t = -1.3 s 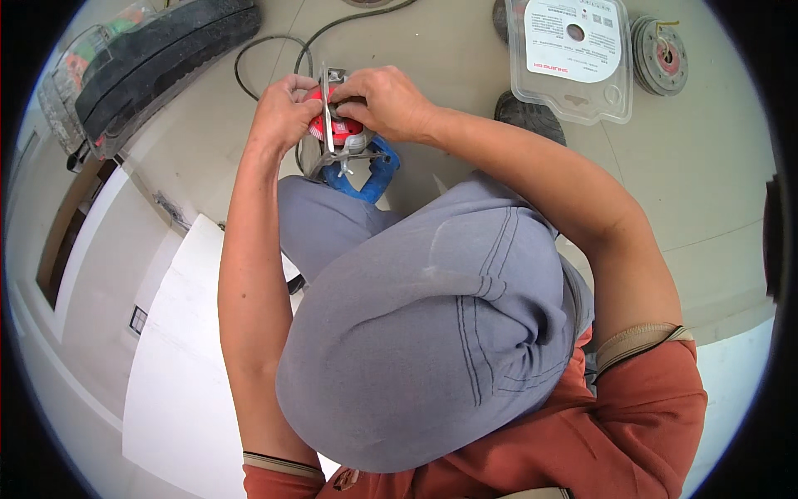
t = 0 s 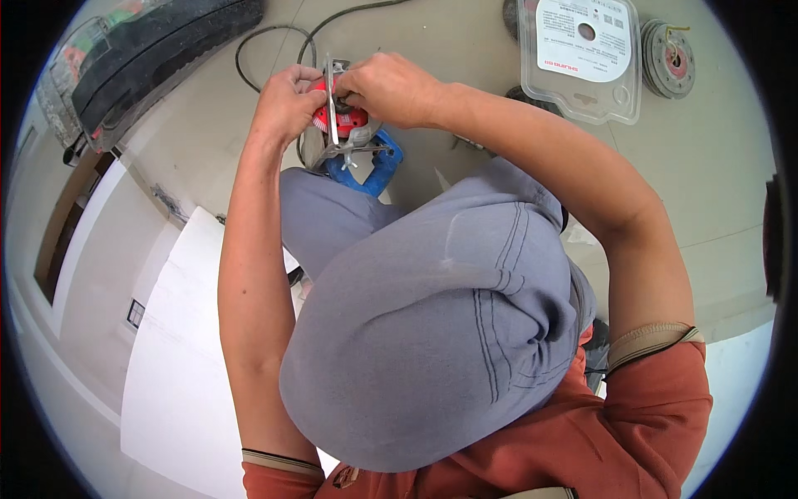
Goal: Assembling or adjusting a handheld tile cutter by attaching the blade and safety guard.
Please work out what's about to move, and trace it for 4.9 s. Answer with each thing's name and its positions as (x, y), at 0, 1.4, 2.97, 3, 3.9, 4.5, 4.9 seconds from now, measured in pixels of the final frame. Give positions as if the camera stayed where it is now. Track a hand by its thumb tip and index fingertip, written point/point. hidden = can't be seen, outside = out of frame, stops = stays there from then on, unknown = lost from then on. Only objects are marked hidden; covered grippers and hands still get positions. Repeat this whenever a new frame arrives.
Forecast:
right hand: (357, 105)/(344, 97) (352, 101)/(361, 93) (354, 94)/(367, 89) (354, 94)/(367, 88) (348, 89)/(371, 90) (357, 91)/(362, 86) (358, 93)/(367, 89)

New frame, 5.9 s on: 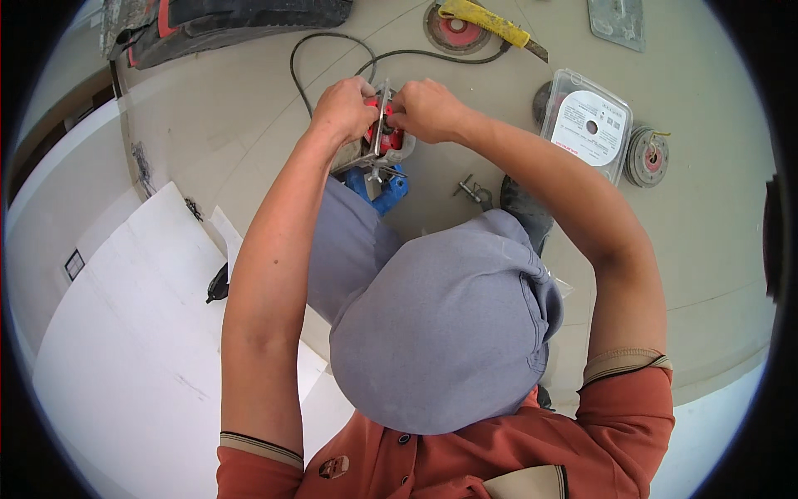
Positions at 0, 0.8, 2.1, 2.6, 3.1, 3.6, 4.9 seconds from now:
T-handle socket wrench: (468, 188) (468, 188) (468, 188) (468, 188) (468, 188) hidden (453, 144)
left hand: (376, 111)/(368, 98) (377, 111)/(369, 98) (375, 111)/(369, 97) (375, 110)/(370, 96) (373, 112)/(368, 99) (364, 112)/(362, 100) (474, 27)/(481, 3)
right hand: (393, 124)/(403, 119) (398, 125)/(404, 121) (396, 123)/(402, 122) (396, 122)/(399, 119) (393, 122)/(398, 120) (446, 178)/(449, 168) (445, 146)/(451, 148)

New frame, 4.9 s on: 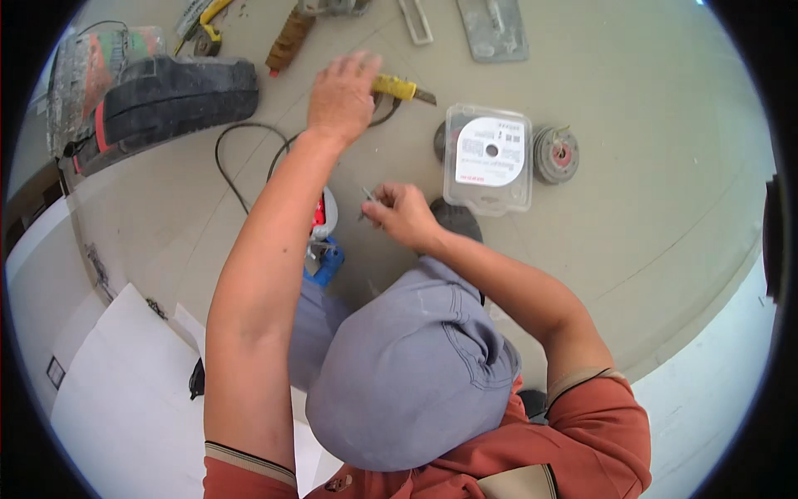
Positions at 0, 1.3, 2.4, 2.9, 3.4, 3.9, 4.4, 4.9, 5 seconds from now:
flat silver ring wrench: (419, 246) (419, 246) (413, 269) (320, 235) (308, 218) stops
T-handle socket wrench: (372, 203) (368, 206) hidden (370, 179) (339, 183) (324, 183) (315, 189) (316, 180) (318, 181)
left hand: (367, 89)/(369, 64) (326, 287)/(319, 293) (419, 265)/(408, 264) (326, 247)/(316, 244) (307, 232)/(287, 225) (304, 230)/(289, 218) (304, 234)/(288, 228) (303, 239)/(296, 255) (305, 237)/(299, 255)
right hand: (365, 207)/(372, 206) (368, 218)/(368, 199) (413, 248)/(412, 241) (355, 186)/(360, 189) (329, 191)/(329, 186) (318, 187)/(318, 189) (310, 201)/(304, 187) (308, 191)/(310, 180) (309, 189)/(310, 179)

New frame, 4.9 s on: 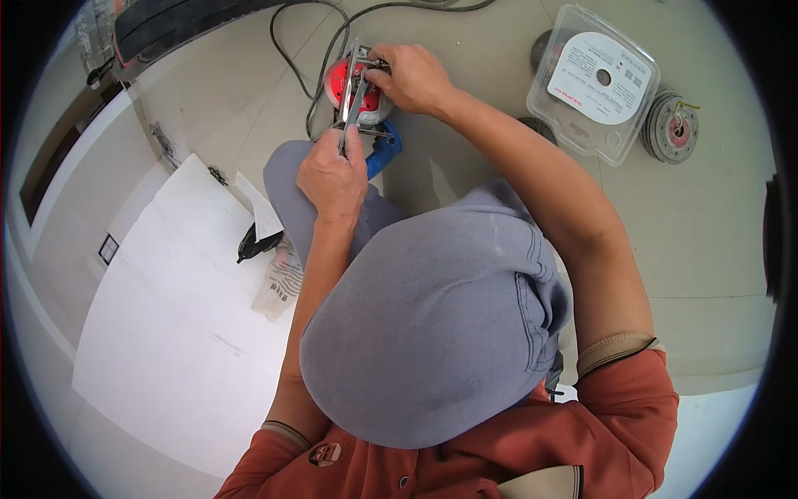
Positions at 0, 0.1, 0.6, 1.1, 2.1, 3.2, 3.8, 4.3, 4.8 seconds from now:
blue handheld tile cutter with red blade: (362, 109) (362, 109) (362, 109) (362, 109) (362, 109) (354, 112) (352, 104) (352, 108) (348, 126)
flat silver ring wrench: (355, 105) (359, 105) (339, 68) (365, 51) (360, 60) (359, 60) (358, 61) (357, 63) (358, 80)
T-handle socket wrench: (375, 66) (378, 68) (400, 63) (399, 90) (379, 75) (369, 80) hidden hidden hidden
left hand: (353, 129)/(345, 145) (356, 127)/(349, 145) (317, 66)/(309, 75) (381, 25)/(372, 22) (368, 27)/(359, 20) (373, 45)/(353, 41) (374, 42)/(354, 41) (373, 43)/(359, 40) (371, 60)/(358, 53)
right hand: (369, 76)/(374, 64) (371, 74)/(375, 63) (389, 72)/(400, 70) (390, 92)/(399, 93) (361, 84)/(367, 86) (364, 87)/(370, 80) (356, 134)/(343, 110) (365, 144)/(345, 129) (362, 170)/(340, 153)

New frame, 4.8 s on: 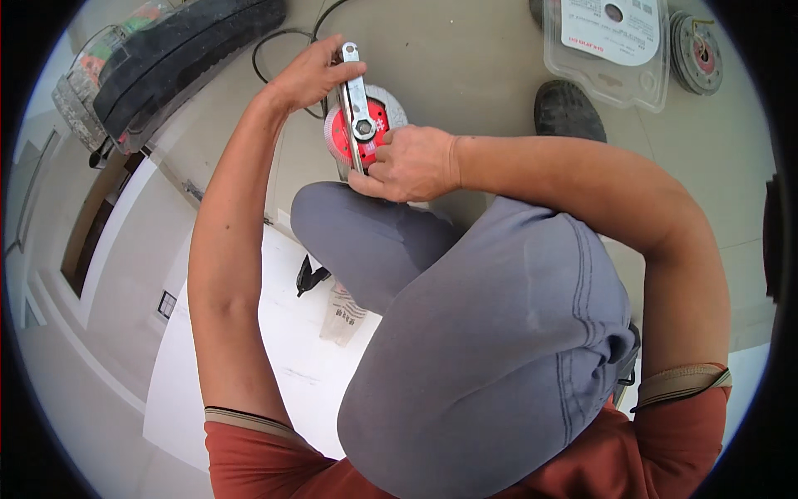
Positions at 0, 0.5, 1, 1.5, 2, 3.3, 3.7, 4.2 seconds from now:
T-handle socket wrench: hidden hidden hidden (378, 131) (376, 129) (399, 99) (369, 117) (376, 119)
left hand: (364, 68)/(350, 66) (365, 73)/(351, 68) (367, 82)/(350, 80) (367, 78)/(353, 73) (368, 72)/(355, 70) (354, 88)/(344, 68) (353, 84)/(342, 77) (356, 82)/(345, 76)
right hand: (391, 183)/(362, 172) (389, 186)/(361, 174) (383, 152)/(377, 143) (373, 137)/(375, 134) (374, 136)/(376, 128) (389, 113)/(382, 101) (377, 122)/(375, 106) (381, 119)/(387, 110)

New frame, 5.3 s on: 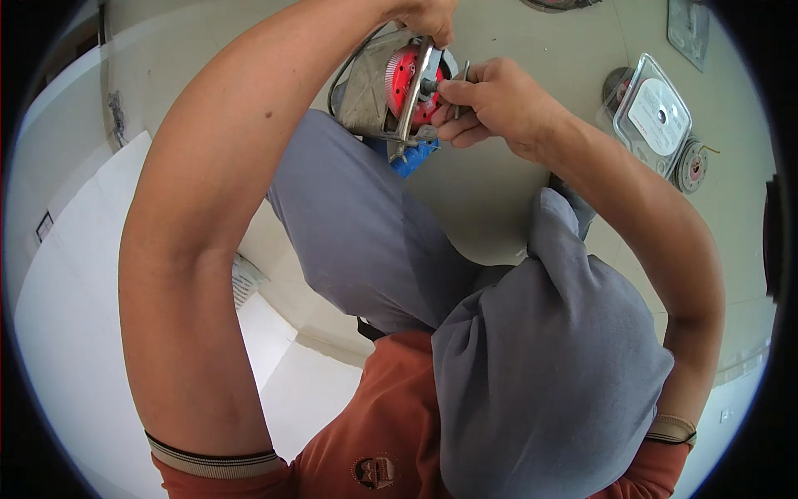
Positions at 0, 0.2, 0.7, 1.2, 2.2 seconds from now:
blue handheld tile cutter with red blade: (393, 104) (394, 102) (398, 104) (401, 99) (425, 87)
flat silver ring wrench: (433, 62) (433, 62) (436, 64) (438, 60) (472, 55)
T-handle socket wrench: (451, 87) (450, 88) (453, 89) (455, 85) (576, 106)
left hand: (435, 48)/(422, 35) (437, 48)/(421, 34) (440, 48)/(425, 35) (440, 47)/(425, 34) (476, 23)/(466, 28)
right hand: (441, 84)/(442, 107) (443, 91)/(454, 111) (460, 102)/(474, 101) (463, 100)/(477, 87) (509, 48)/(516, 34)

